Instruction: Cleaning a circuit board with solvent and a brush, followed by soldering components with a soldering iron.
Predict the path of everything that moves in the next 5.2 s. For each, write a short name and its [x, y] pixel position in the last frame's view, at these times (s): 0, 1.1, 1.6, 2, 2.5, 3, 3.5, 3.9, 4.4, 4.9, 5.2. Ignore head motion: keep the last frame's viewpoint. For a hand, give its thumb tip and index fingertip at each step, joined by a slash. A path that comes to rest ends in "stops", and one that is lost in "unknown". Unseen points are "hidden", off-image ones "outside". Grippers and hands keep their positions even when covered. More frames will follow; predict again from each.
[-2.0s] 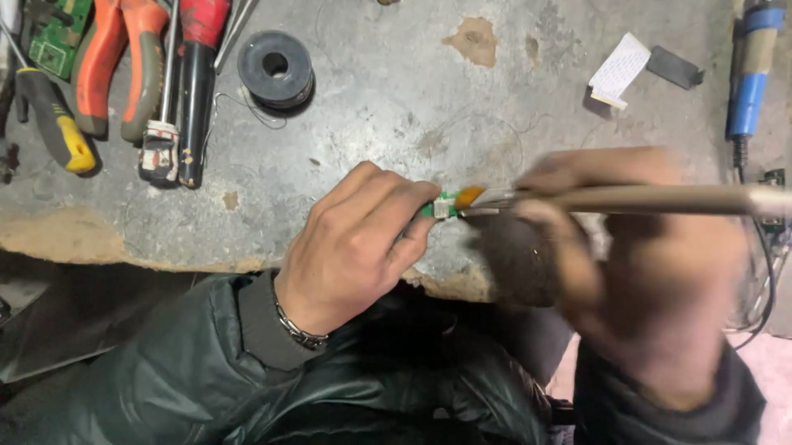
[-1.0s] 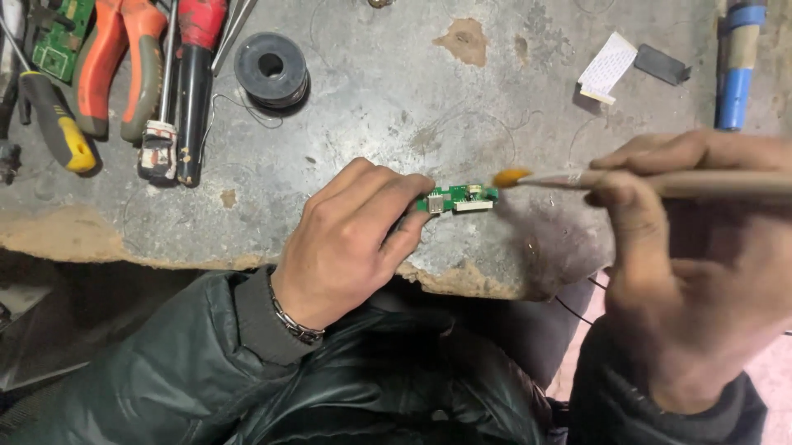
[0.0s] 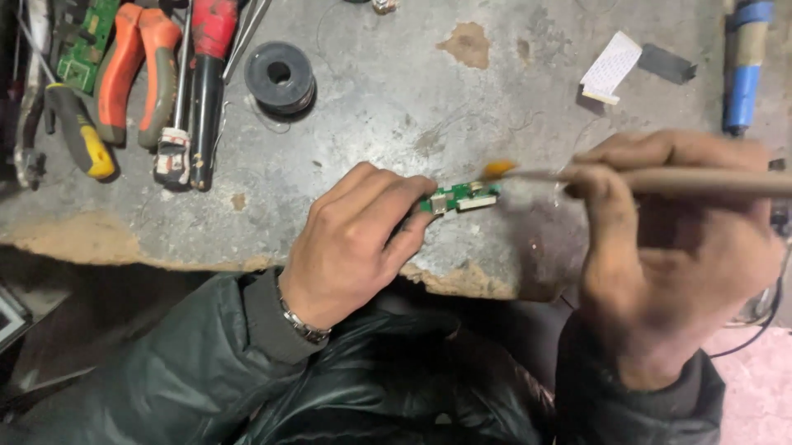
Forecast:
small green circuit board: [458, 198] [469, 186] [463, 193] [465, 186] [462, 180] [456, 189] [457, 187] [456, 189] stops
paintbrush with orange bristles: [643, 180] [641, 222] [632, 236] [578, 256] [605, 242] [581, 242] [539, 250] [571, 242] [540, 260] stops
left hand: [427, 216]/[432, 188] [431, 208]/[432, 186] [437, 214]/[429, 167] [432, 219]/[441, 187] [429, 213]/[439, 180] [426, 210]/[429, 187] [420, 214]/[419, 146] stops
right hand: [578, 165]/[613, 161] [565, 196]/[605, 190] [578, 212]/[610, 214] [523, 249]/[549, 234] [546, 219]/[578, 220] [506, 233]/[537, 218] [465, 243]/[485, 232] [513, 227]/[548, 214] [474, 247]/[491, 241] stops

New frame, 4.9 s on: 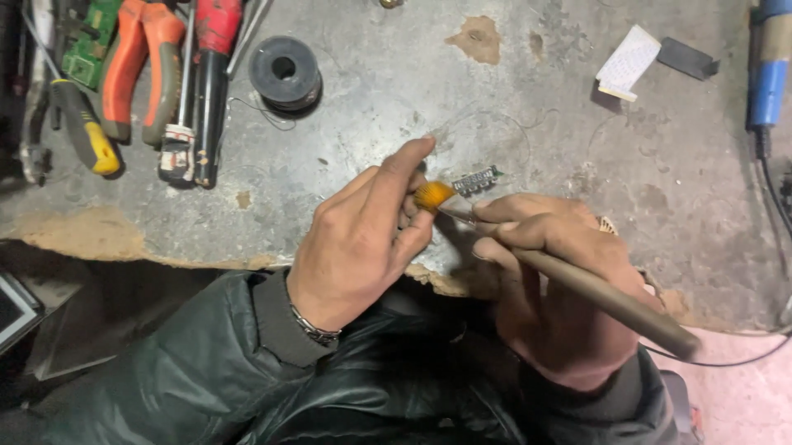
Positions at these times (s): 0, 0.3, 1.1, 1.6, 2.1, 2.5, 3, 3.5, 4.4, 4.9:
paintbrush with orange bristles: [551, 265] [552, 264] [606, 241] [576, 251] [634, 230] [633, 209] [703, 170] [641, 217] [678, 196] [653, 212]
left hand: [429, 210]/[428, 141] [425, 210]/[427, 143] [426, 205]/[438, 180] [425, 206]/[434, 173] [431, 203]/[436, 170] [433, 201]/[438, 167] stops
right hand: [484, 247]/[506, 242] [477, 247]/[501, 240] [545, 217]/[581, 218] [520, 235]/[550, 231] [556, 199]/[592, 200] [572, 191]/[599, 182] [696, 163]/[735, 164] [608, 206]/[645, 200] [659, 179]/[698, 185] [625, 190]/[661, 191]

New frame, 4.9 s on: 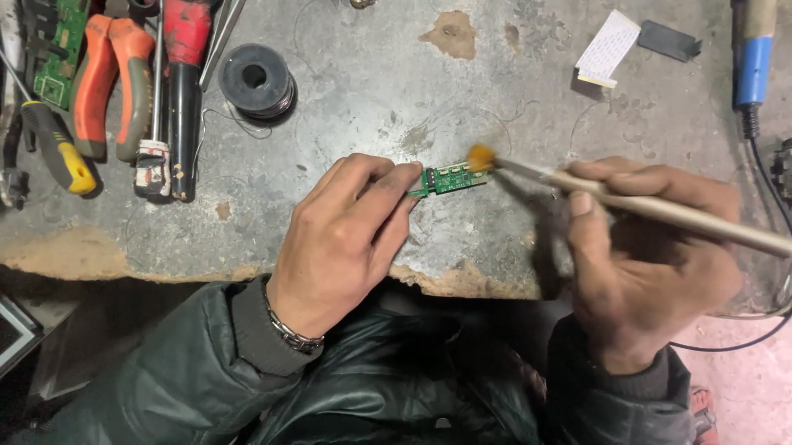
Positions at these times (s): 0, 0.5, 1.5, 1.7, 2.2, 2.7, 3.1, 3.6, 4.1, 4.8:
paintbrush with orange bristles: [631, 204] [585, 236] [661, 196] [650, 191] [593, 208] [663, 193] [648, 215] [647, 221] [595, 241] [629, 238]
left hand: [409, 201]/[416, 164] [398, 200]/[406, 178] [406, 198]/[410, 169] [405, 197]/[409, 168] [404, 199]/[409, 166] [406, 197]/[410, 167] [408, 196]/[416, 174] [416, 202]/[420, 168] [403, 201]/[432, 166] [380, 201]/[420, 163]
right hand: [603, 182]/[638, 182] [562, 225]/[607, 224] [648, 184]/[693, 189] [638, 182]/[674, 182] [571, 197]/[603, 189] [633, 168]/[676, 174] [623, 204]/[671, 201] [616, 207]/[663, 207] [569, 219]/[605, 226] [581, 207]/[624, 216]

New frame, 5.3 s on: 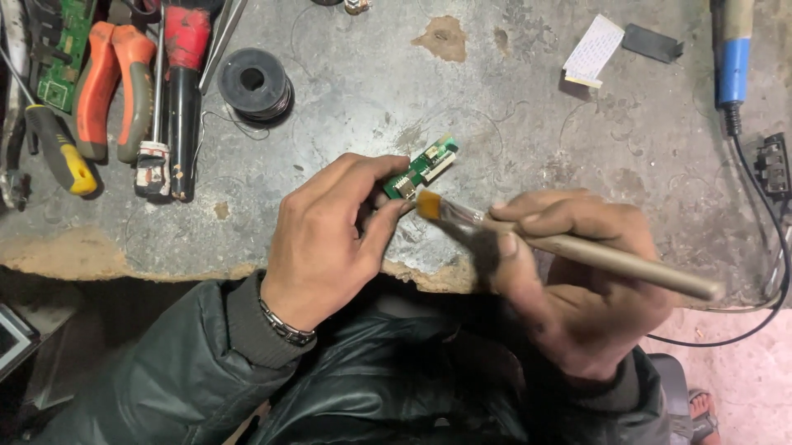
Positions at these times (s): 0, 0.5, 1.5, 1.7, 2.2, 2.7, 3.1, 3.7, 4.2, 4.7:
small green circuit board: [421, 169] [429, 183] [441, 180] [439, 179] [437, 186] [438, 186] [436, 175] [435, 180] stops
paintbrush with orange bristles: [559, 245] [559, 235] [547, 263] [613, 227] [652, 206] [589, 181] [585, 180] [648, 158] [574, 102] [485, 111]
left hand: [402, 199]/[405, 164] [397, 201]/[410, 166] [392, 197]/[414, 163] [393, 197]/[415, 163] [396, 195]/[414, 166] [399, 189]/[417, 162] [422, 209]/[414, 165] [416, 208]/[410, 175] [413, 208]/[407, 176] [410, 211]/[405, 173]
right hand: [498, 226]/[536, 221] [507, 224]/[542, 216] [522, 246]/[548, 241] [585, 208]/[614, 212] [606, 189]/[653, 184] [568, 180]/[605, 167] [550, 173]/[595, 167] [579, 145]/[629, 137] [560, 116]/[592, 38] [680, 56]/[662, 64]

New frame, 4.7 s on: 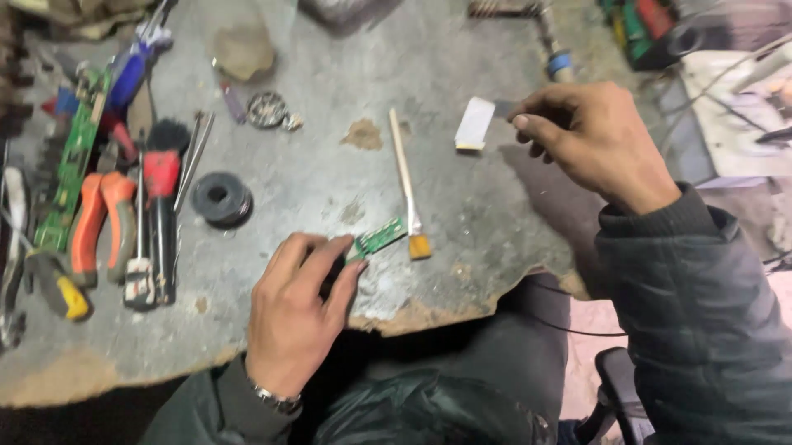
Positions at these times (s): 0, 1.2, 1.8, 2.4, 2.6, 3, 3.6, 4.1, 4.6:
small green circuit board: [376, 240] [380, 242] [363, 239] [330, 235] [309, 216] [331, 241] [350, 248] stops
paintbrush with orange bristles: [406, 183] [406, 183] [406, 183] [406, 183] [406, 183] [406, 183] [408, 143] [420, 131] [420, 131]
blue-handled soldering iron: [561, 64] [559, 107] [590, 207] [509, 217] [463, 220] [468, 156] [502, 165] [517, 197] [527, 212]
left hand: [360, 265]/[351, 238] [362, 268]/[352, 236] [348, 263]/[339, 239] [304, 247]/[302, 228] [292, 243]/[291, 235] [305, 256]/[308, 247] [325, 262]/[323, 239] [337, 263]/[332, 232] [333, 254]/[334, 228]
right hand: [522, 120]/[514, 127] [615, 104]/[592, 106] [661, 193]/[659, 236] [553, 226]/[554, 209] [507, 241]/[509, 226] [514, 177]/[525, 168] [550, 186]/[543, 168] [544, 212]/[545, 188] [555, 209]/[554, 197]

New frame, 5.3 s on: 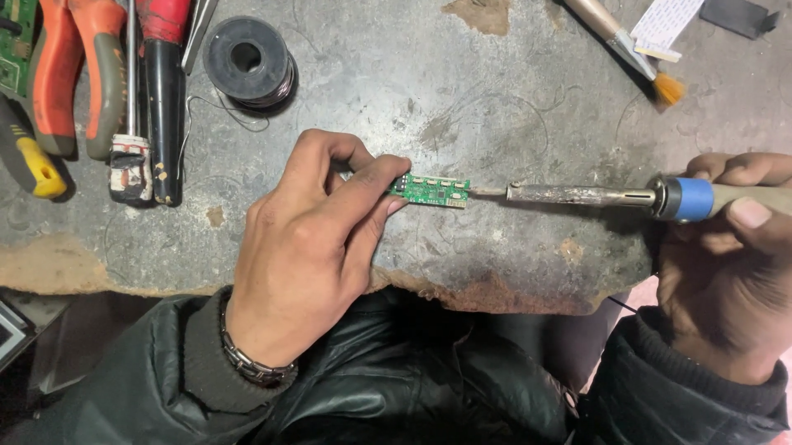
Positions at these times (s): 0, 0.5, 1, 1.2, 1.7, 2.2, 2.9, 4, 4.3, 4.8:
right hand: [732, 207]/[736, 181] [733, 207]/[736, 180] [736, 207]/[737, 181] [734, 207]/[738, 182] [732, 207]/[739, 182] [733, 204]/[739, 180] [755, 192]/[761, 184] [745, 196]/[752, 178] stops

